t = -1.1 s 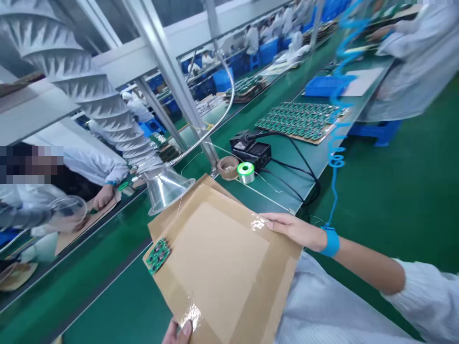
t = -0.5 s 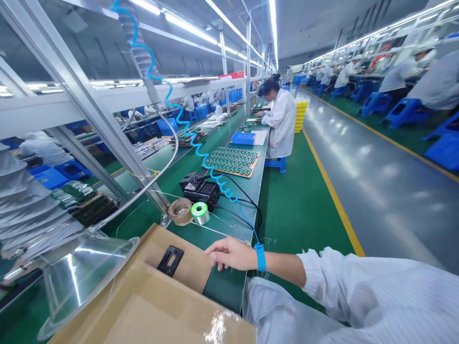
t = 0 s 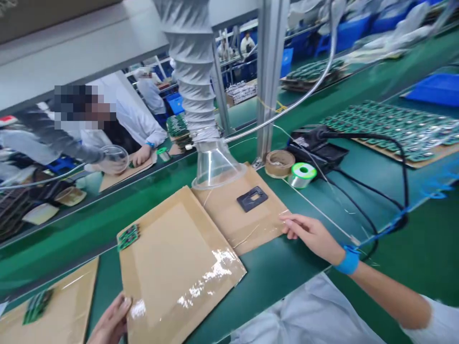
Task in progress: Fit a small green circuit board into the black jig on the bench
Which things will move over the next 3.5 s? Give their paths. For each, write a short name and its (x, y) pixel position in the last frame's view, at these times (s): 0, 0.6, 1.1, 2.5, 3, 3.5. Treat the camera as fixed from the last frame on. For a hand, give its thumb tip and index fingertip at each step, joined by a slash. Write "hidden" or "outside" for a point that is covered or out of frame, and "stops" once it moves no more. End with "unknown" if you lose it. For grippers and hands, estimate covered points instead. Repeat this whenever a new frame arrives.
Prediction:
taped cardboard sheet: hidden (148, 284) (150, 272) (152, 276) stops
bunch of green circuit boards: hidden (107, 247) (122, 232) (131, 236) (134, 239) (145, 242)
right hand: (286, 219)/(278, 219) (286, 227)/(277, 226) (286, 228)/(280, 228) unknown

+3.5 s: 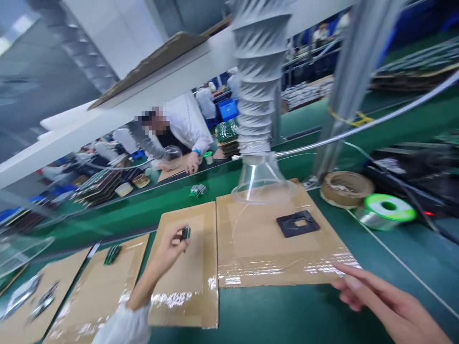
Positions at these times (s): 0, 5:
right hand: (344, 275)/(322, 265) outside

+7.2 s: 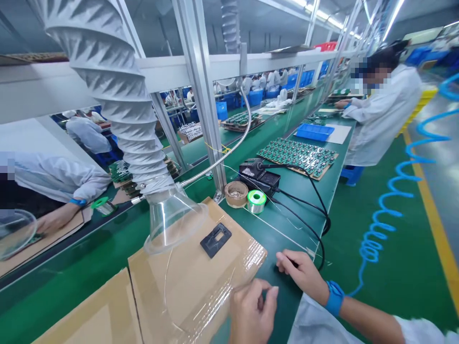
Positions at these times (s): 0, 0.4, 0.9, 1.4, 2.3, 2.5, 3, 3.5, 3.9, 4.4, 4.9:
small green circuit board: hidden hidden (326, 169) (296, 188) (224, 235) (224, 234) (224, 234) stops
right hand: (277, 251)/(282, 270) (274, 279)/(271, 284) (322, 166)/(330, 168) unknown

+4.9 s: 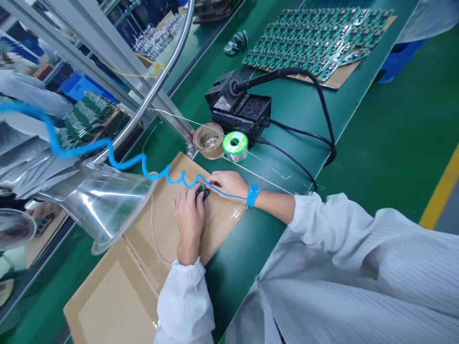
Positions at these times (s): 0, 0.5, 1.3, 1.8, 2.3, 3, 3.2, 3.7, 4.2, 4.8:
left hand: (200, 193)/(200, 185) (201, 192)/(186, 177) (200, 194)/(190, 181) (199, 194)/(196, 184) (199, 194)/(197, 185) (196, 198)/(192, 187) (196, 198)/(193, 187) (198, 198)/(196, 185) (200, 196)/(200, 191) (199, 194)/(197, 188)
right hand: (207, 185)/(204, 186) (207, 185)/(204, 186) (208, 185)/(207, 189) (207, 184)/(206, 188) (202, 188)/(200, 188) (203, 193)/(202, 189) (202, 193)/(201, 190) (203, 189)/(199, 190) stops

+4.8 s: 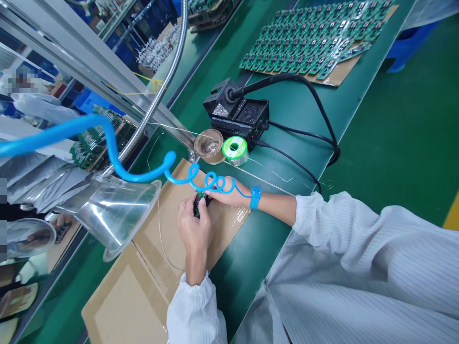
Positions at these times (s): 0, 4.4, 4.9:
left hand: (202, 199)/(200, 193) (257, 217)/(258, 219) (275, 212)/(270, 191)

